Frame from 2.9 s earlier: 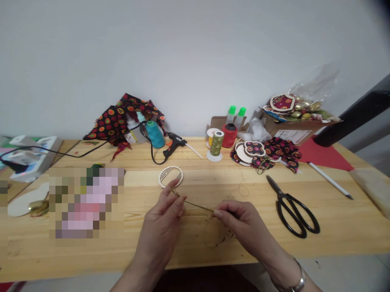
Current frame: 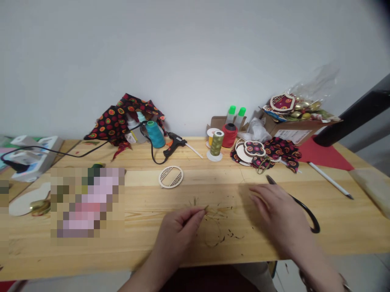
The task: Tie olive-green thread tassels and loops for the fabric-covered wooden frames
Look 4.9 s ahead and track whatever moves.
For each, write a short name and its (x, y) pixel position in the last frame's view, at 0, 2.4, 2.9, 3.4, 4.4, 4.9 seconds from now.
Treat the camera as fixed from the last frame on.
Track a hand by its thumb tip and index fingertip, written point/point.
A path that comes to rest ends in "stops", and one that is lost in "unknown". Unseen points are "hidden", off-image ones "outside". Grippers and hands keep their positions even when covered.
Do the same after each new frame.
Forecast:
olive-green thread bundle: (206, 211) (202, 193) (192, 202) (191, 203) (195, 191) (195, 191)
black scissors: (294, 203) (221, 203) (265, 205) (294, 206) (297, 203) (297, 203)
left hand: (205, 213)/(210, 213) (203, 190)/(206, 194) (192, 183)/(195, 187) (192, 183)/(194, 185) (197, 183)/(200, 188) (195, 180)/(197, 184)
right hand: (255, 196)/(250, 193) (220, 210)/(214, 218) unknown

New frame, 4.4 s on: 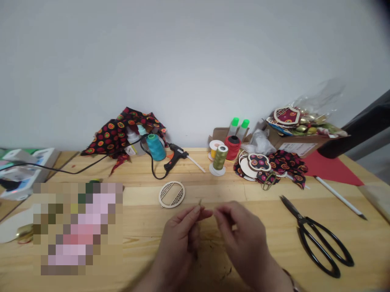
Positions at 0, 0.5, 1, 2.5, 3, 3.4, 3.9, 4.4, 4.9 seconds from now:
olive-green thread bundle: (200, 216) (199, 216) (211, 215) (216, 222) (218, 226) (208, 227) (203, 221) (193, 212) (189, 214)
left hand: (202, 207)/(205, 212) (200, 203)/(202, 207) (211, 212)/(211, 229) (215, 218)/(219, 229) (221, 230)/(225, 240) (210, 218)/(214, 218) (201, 211)/(202, 215) (168, 201)/(165, 205) (157, 207)/(154, 212)
right hand: (218, 211)/(215, 216) (210, 229)/(205, 240) (214, 214)/(213, 211) (218, 216)/(220, 220) (217, 220)/(221, 227) (214, 212)/(206, 197) (207, 225)/(202, 230) (225, 214)/(222, 218) (227, 211)/(224, 218)

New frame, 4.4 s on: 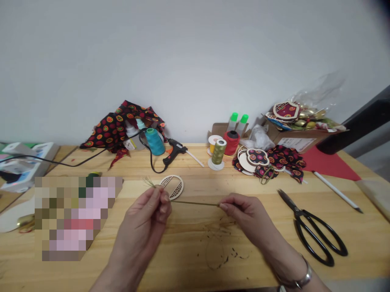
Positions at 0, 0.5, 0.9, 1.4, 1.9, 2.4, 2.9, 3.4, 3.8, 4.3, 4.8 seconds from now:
olive-green thread bundle: (190, 203) (186, 205) (188, 209) (193, 211) (195, 206) (213, 231) (210, 229) (216, 229) (214, 229) (208, 228) (196, 213)
single olive-green thread strand: hidden hidden hidden hidden hidden hidden hidden hidden (221, 217) (227, 183) (221, 144)
left hand: (165, 191)/(162, 195) (154, 196)/(151, 202) (190, 212)/(196, 214) (180, 203)/(182, 202) (167, 205)/(169, 201) (208, 223)/(219, 203) (215, 227)/(226, 221) (216, 229)/(221, 240) (212, 226)/(215, 237) (210, 225)/(213, 233) (194, 210)/(201, 217)
right hand: (222, 205)/(218, 209) (223, 202)/(221, 209) (208, 211)/(194, 193) (208, 215)/(209, 224) (229, 204)/(230, 213) (217, 226)/(218, 239) (216, 231)/(216, 239) (223, 220)/(222, 226) (227, 208)/(224, 215) (233, 164)/(231, 167) (218, 121)/(218, 124)

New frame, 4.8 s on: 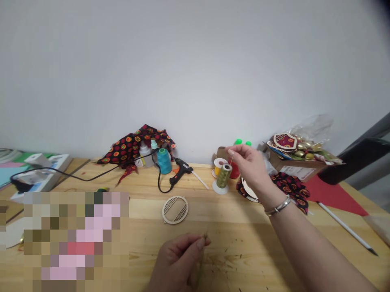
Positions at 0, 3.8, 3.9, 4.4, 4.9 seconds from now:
olive-green thread bundle: (206, 240) (215, 259) (216, 262) (217, 262) (208, 251)
black scissors: hidden outside outside outside (276, 281)
single olive-green thread strand: (229, 169) (244, 218) stops
left hand: (205, 237)/(210, 245) (216, 260)/(223, 269) (216, 262)/(223, 274) (215, 261)/(222, 280) (209, 250)/(213, 259)
right hand: (229, 150)/(227, 151) outside outside outside unknown

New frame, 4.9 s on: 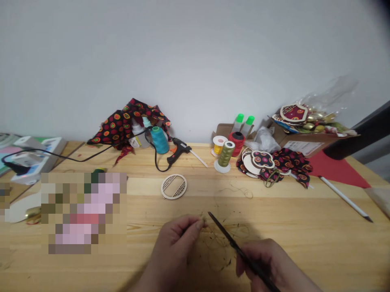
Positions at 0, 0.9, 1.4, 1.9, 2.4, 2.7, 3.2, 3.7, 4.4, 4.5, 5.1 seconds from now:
olive-green thread bundle: (204, 222) (197, 227) (195, 229) (194, 228) (195, 228) (196, 227) (208, 230) (198, 233) (201, 228) stops
black scissors: (271, 247) (311, 231) stops
left hand: (204, 222)/(209, 229) (195, 214)/(199, 219) (193, 214)/(198, 218) (193, 213)/(197, 218) (193, 214)/(197, 218) (194, 215)/(198, 218) (210, 223)/(212, 235) (197, 211)/(199, 221) (203, 219)/(205, 228) (202, 218)/(203, 229) (199, 218)/(199, 231)

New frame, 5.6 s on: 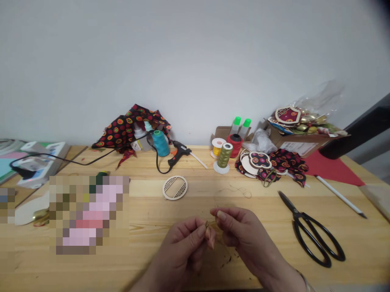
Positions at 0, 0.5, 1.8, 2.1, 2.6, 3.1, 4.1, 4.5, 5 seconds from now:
olive-green thread bundle: (208, 229) (201, 231) (209, 225) (210, 226) (212, 229) (215, 230) (211, 223) (207, 230) (201, 220)
left hand: (207, 224)/(211, 244) (205, 217)/(210, 221) (208, 218)/(206, 238) (210, 220)/(208, 241) (212, 223)/(207, 249) (216, 228)/(214, 252) (214, 229)/(219, 235) (205, 215)/(207, 224) (198, 212)/(200, 215)
right hand: (215, 213)/(210, 215) (214, 248)/(218, 251) (213, 225)/(213, 216) (214, 225)/(215, 229) (213, 227)/(210, 214) (215, 228)/(217, 234) (216, 218)/(211, 213) (207, 214)/(195, 208) (208, 225)/(206, 233)

